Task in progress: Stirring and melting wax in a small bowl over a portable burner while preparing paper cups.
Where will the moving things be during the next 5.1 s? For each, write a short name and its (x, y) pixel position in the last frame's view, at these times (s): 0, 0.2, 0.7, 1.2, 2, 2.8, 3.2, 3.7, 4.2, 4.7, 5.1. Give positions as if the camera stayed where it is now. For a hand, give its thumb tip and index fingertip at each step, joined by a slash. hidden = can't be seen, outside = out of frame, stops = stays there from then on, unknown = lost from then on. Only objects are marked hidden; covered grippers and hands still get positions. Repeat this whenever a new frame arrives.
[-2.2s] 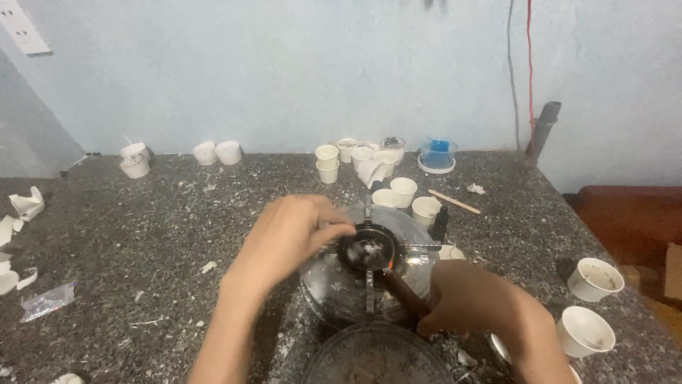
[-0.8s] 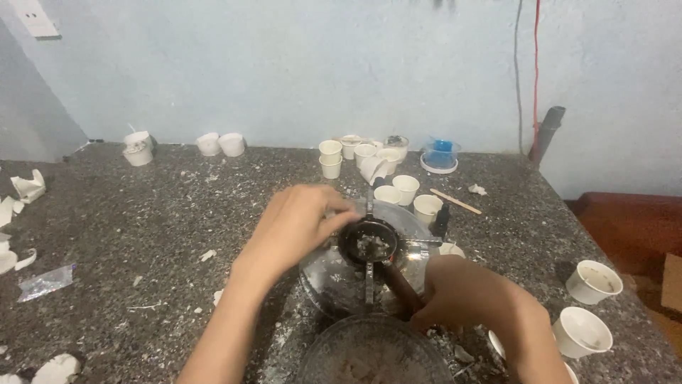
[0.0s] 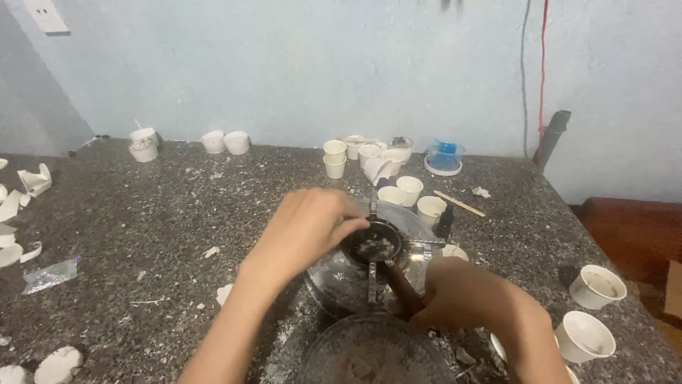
small metal spoon: (365, 234) (369, 238) (375, 237) (365, 237) hidden (368, 232) (372, 242) (348, 215) (363, 238) (351, 241) (351, 250)
left hand: (369, 227)/(366, 220) (373, 225)/(371, 223) (377, 224)/(375, 224) (368, 225)/(366, 219) (385, 261)/(377, 266) (371, 224)/(368, 220) (377, 228)/(364, 241) (352, 203)/(349, 199) (362, 233)/(354, 239) (337, 239)/(321, 260) (330, 248)/(310, 259)
right hand: (418, 327)/(438, 328) (416, 327)/(435, 325) (414, 328)/(443, 324) (416, 328)/(436, 330) (419, 329)/(434, 334) (415, 331)/(439, 332) (419, 330)/(437, 333) (415, 328)/(440, 326) (414, 332)/(446, 315) (415, 329)/(442, 323) (414, 331)/(443, 325)

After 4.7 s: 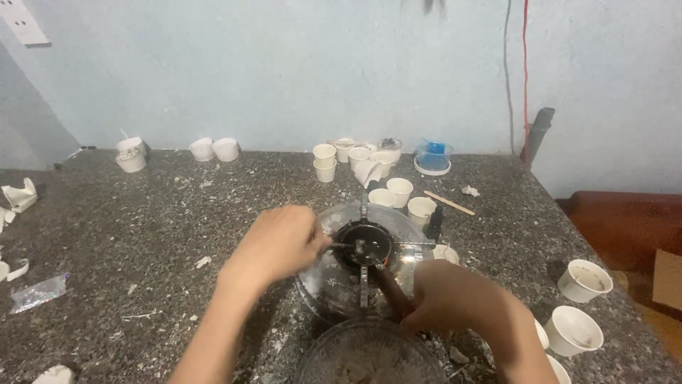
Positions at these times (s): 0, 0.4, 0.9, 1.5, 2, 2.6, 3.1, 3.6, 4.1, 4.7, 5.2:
small metal spoon: (340, 246) (340, 256) (338, 249) (349, 252) (352, 251) (351, 249) (353, 248) (349, 247) (352, 246) (339, 241) (353, 251)
left hand: (326, 245)/(311, 267) (319, 255)/(299, 268) (326, 248)/(303, 264) (338, 254)/(316, 275) (341, 250)/(325, 272) (342, 247)/(321, 270) (343, 248)/(322, 271) (335, 243)/(315, 271) (342, 246)/(320, 263) (333, 234)/(331, 236) (342, 251)/(341, 245)

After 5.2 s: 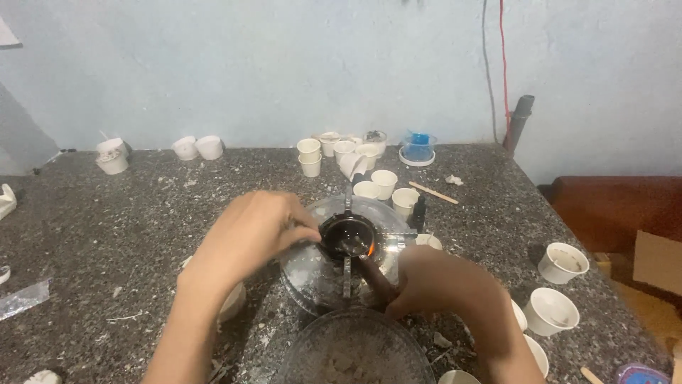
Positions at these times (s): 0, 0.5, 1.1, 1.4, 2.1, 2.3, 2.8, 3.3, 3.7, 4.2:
small metal spoon: (331, 242) (339, 234) (339, 235) (340, 236) (337, 236) (337, 233) (340, 233) (328, 243) (318, 233) (327, 236)
left hand: (320, 242)/(320, 237) (335, 229)/(332, 223) (335, 232)/(331, 225) (334, 233)/(328, 229) (327, 233)/(319, 234) (328, 231)/(321, 233) (334, 231)/(316, 238) (323, 242)/(297, 257) (309, 230)/(292, 249) (316, 234)/(300, 254)
right hand: (389, 321)/(410, 306) (387, 316)/(393, 316) (393, 317)/(411, 310) (396, 312)/(399, 308) (385, 318)/(405, 310) (378, 313)/(399, 314) (391, 316)/(408, 301) (382, 320)/(388, 314) (398, 318)/(402, 313) (392, 320)/(414, 301)

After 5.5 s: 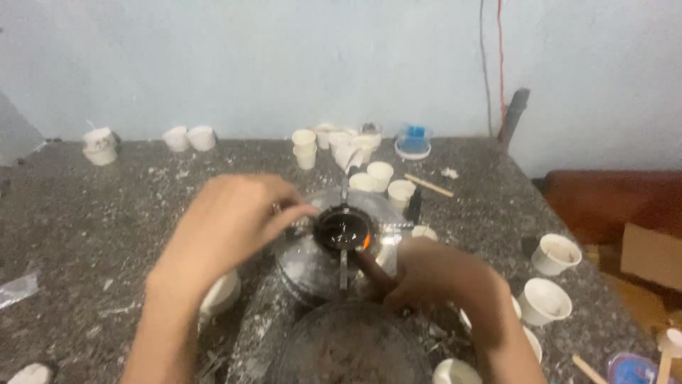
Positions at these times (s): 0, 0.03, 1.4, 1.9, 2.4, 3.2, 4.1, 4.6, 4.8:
small metal spoon: (321, 219) (316, 220) outside outside (333, 376) (344, 347) (299, 253) (309, 263) (298, 259)
small black melting bowl with wooden handle: (355, 246) (355, 247) (368, 262) (375, 264) (371, 258) (364, 255) (359, 256) stops
left hand: (313, 212)/(303, 209) (307, 214)/(299, 212) outside outside (315, 365)/(318, 377) (325, 314)/(339, 314) (283, 284)/(282, 261) (283, 284)/(288, 274) (277, 285)/(284, 276)
right hand: (383, 306)/(391, 299) (384, 306)/(395, 302) (382, 325)/(413, 320) (419, 320)/(400, 219) (412, 312)/(409, 273) (410, 308)/(415, 302) (403, 313)/(417, 306) (401, 316)/(414, 300) (395, 317)/(410, 299)

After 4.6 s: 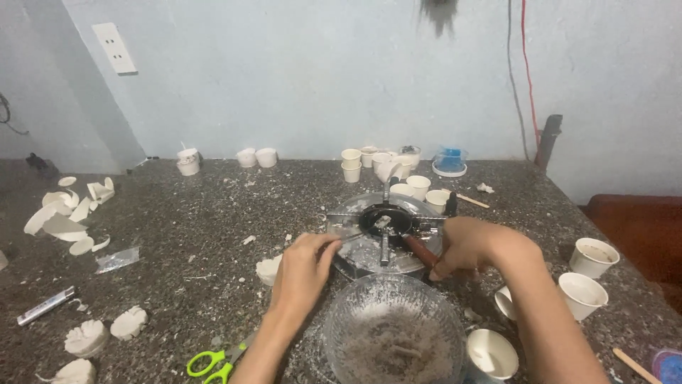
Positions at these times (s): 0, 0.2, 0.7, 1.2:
small metal spoon: (359, 234) (352, 226) (356, 227) (343, 218)
left hand: (337, 249)/(341, 243) (334, 245)/(339, 240) (332, 247)/(336, 236) (317, 225)/(320, 223)

